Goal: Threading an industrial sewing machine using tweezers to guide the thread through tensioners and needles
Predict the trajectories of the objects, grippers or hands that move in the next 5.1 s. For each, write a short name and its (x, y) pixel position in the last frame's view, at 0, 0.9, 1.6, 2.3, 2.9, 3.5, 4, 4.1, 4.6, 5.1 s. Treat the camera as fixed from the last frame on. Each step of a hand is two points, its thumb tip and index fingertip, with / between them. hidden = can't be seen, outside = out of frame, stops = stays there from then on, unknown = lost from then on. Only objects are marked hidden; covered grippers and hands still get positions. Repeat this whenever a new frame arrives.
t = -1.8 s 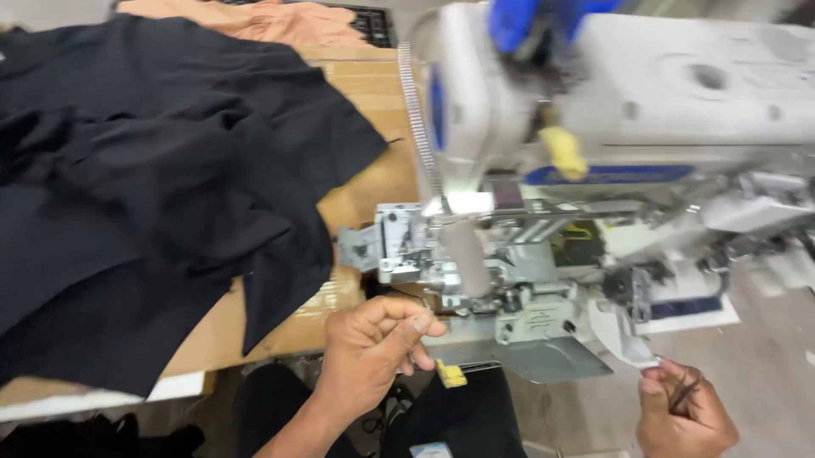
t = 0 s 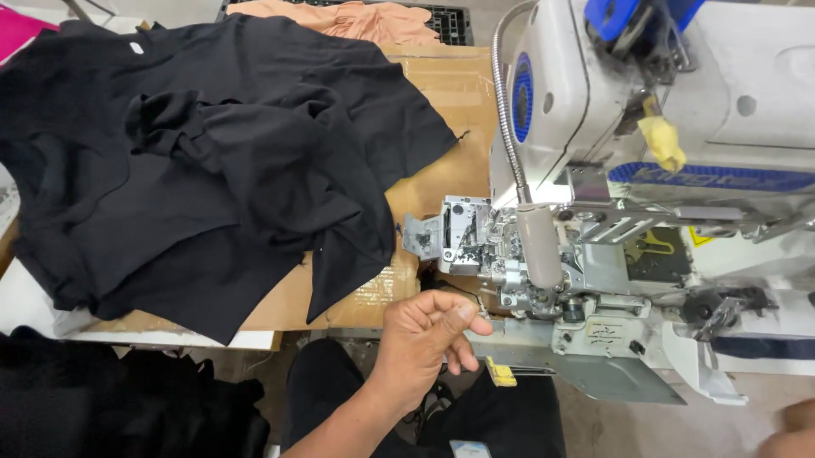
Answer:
metal tweezers: hidden hidden (784, 378) (750, 340) (531, 364) (522, 342) (532, 347) (542, 346) (587, 287) (536, 260)
white hinged machine cover: (697, 366) (697, 366) (746, 329) (727, 314) (719, 319) stops
thin sewing thread: (476, 305) (476, 295) (480, 307) (482, 303) (484, 299) (486, 301) (491, 305) (493, 302) hidden hidden
left hand: (473, 308)/(479, 317) (476, 300)/(481, 311) (470, 304)/(476, 315) (488, 300)/(498, 308) (480, 299)/(507, 300) (484, 297)/(506, 297) (486, 301)/(507, 303) (481, 299)/(504, 302) (438, 330)/(433, 300) (406, 303)/(404, 283)

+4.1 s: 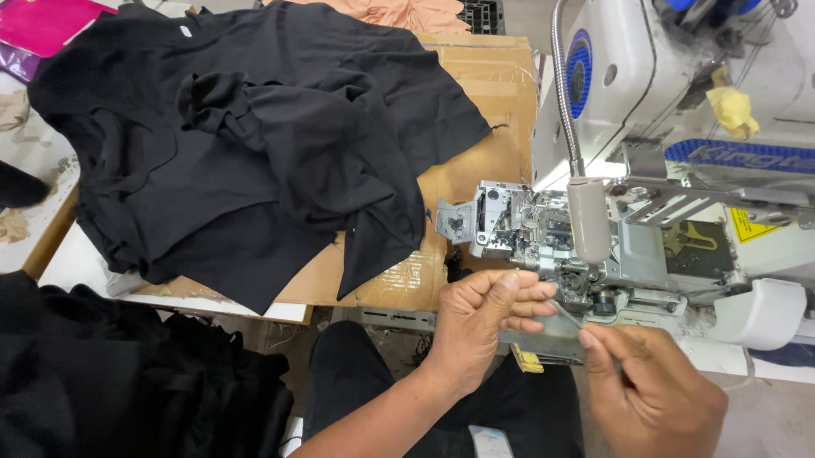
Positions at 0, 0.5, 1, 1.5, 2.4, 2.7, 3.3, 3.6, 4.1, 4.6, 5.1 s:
metal tweezers: (578, 324) (625, 272) (573, 243) (573, 236) (573, 236) (574, 235) (677, 262) (627, 281) (595, 278) (606, 265) (596, 248)
thin sewing thread: (530, 280) hidden hidden hidden hidden hidden hidden (377, 187) (391, 224) (386, 230) (388, 232)
left hand: (518, 276)/(539, 282) (473, 303)/(470, 275) (443, 275)/(441, 257) (495, 237)/(503, 216) (493, 215)/(502, 226) (502, 214)/(507, 216) (420, 203)/(417, 194) (345, 187)/(344, 197) (371, 225)/(362, 225) (365, 232)/(356, 231) (367, 234)/(356, 232)
right hand: (590, 331)/(587, 325) (643, 270)/(639, 273) (616, 238)/(648, 285) (568, 233)/(567, 233) (571, 236)/(563, 235) (572, 238)/(568, 239) (671, 263)/(658, 255) (637, 288)/(638, 272) (616, 283)/(617, 284) (631, 272)/(644, 285) (647, 246)/(676, 294)

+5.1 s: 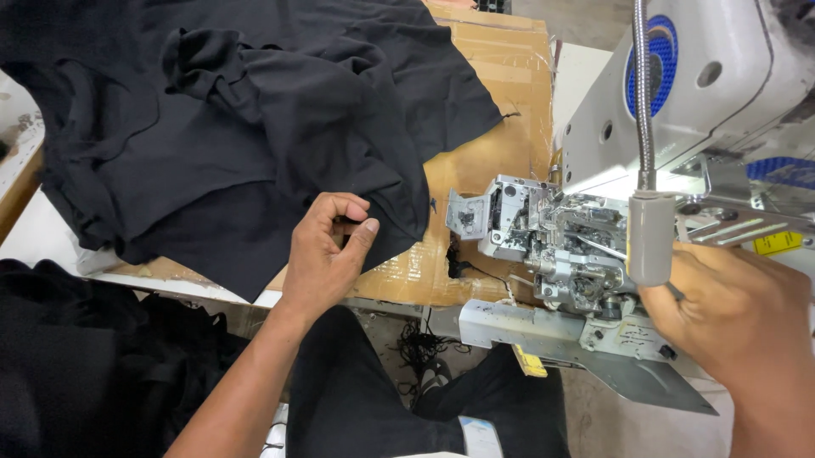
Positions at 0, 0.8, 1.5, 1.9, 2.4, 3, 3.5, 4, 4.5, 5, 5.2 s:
metal tweezers: (614, 253) (589, 237) (588, 234) (615, 245) (668, 279) (626, 255) (624, 249) (677, 300) (688, 325) (644, 284) (648, 294)
left hand: (372, 222)/(361, 220) (510, 241)/(511, 228) (506, 208)/(505, 218) (490, 222)/(506, 221) (337, 146)/(346, 158) (361, 301)/(361, 303) (371, 316)/(369, 320) (390, 312)/(388, 315) (420, 326)/(412, 329) (424, 326)/(413, 330) (449, 325)/(445, 320)
right hand: (668, 256)/(696, 307) (582, 232)/(584, 246) (580, 241)/(595, 249) (660, 248)/(656, 253) (664, 276)/(662, 270) (636, 256)/(643, 262) (644, 246)/(667, 288) (698, 298)/(701, 311) (701, 320)/(699, 321) (672, 274)/(670, 298) (665, 293)/(664, 302)

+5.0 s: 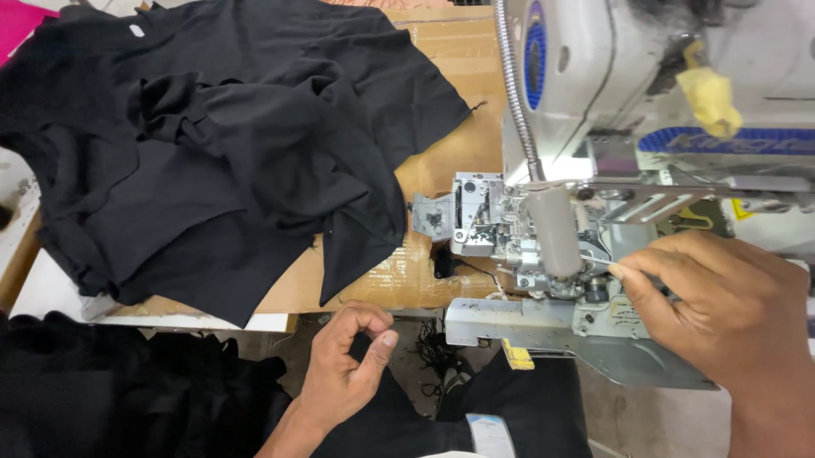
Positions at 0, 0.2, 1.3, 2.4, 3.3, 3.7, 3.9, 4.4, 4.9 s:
metal tweezers: (605, 263) (607, 274) (593, 318) (542, 312) (541, 319) (567, 323) (602, 274) (548, 223) (550, 215)
thin sewing thread: hidden hidden (541, 299) (501, 306) (500, 313) (503, 312) (495, 308) (476, 272) hidden
left hand: (392, 331)/(383, 336) (414, 328)/(410, 323) (531, 305)/(507, 274) (496, 313)/(495, 327) (498, 323)/(496, 338) (491, 321)/(490, 335) (482, 321)/(480, 329) (460, 288)/(458, 283) (464, 225)/(467, 217)
right hand: (630, 250)/(633, 274) (622, 270)/(624, 280) (596, 321)/(602, 315) (552, 316)/(565, 309) (553, 326)/(565, 323) (573, 320)/(586, 318) (606, 272)/(624, 285) (579, 208)/(614, 250) (552, 222)/(574, 227)

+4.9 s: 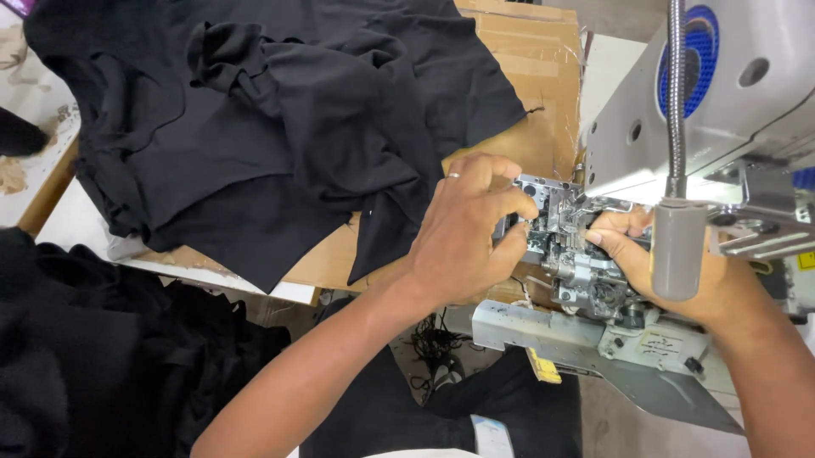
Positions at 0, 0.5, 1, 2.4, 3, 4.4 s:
metal tweezers: (596, 233) (593, 230) (601, 238) hidden (614, 244) (594, 234)
left hand: (522, 228)/(527, 221) (532, 223)/(540, 222) (523, 229)/(533, 217) (407, 207)/(402, 199) (488, 234)/(479, 232) (520, 214)/(531, 219)
right hand: (597, 240)/(619, 249) (601, 235)/(606, 243) (630, 259)/(610, 248) (698, 277)/(685, 291) (642, 258)/(645, 259) (608, 243)/(599, 241)

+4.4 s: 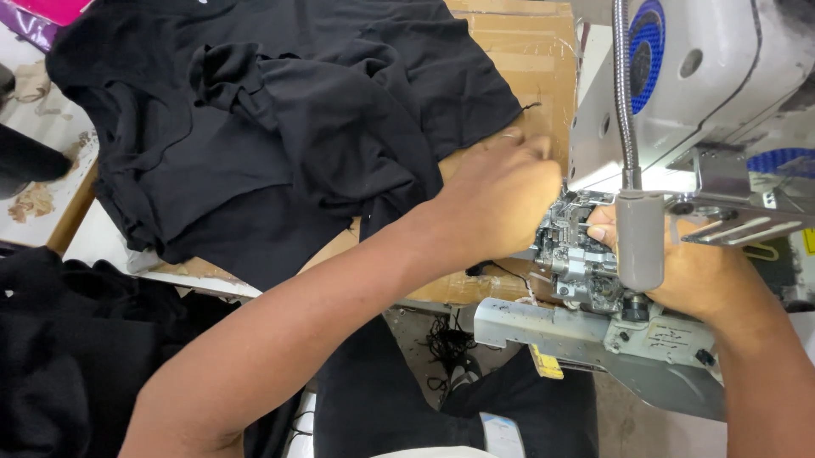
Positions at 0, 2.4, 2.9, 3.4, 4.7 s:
left hand: (514, 208)/(524, 213) (509, 240)/(503, 208) (537, 214)/(531, 214) (394, 225)/(393, 224) (345, 207)/(341, 212)

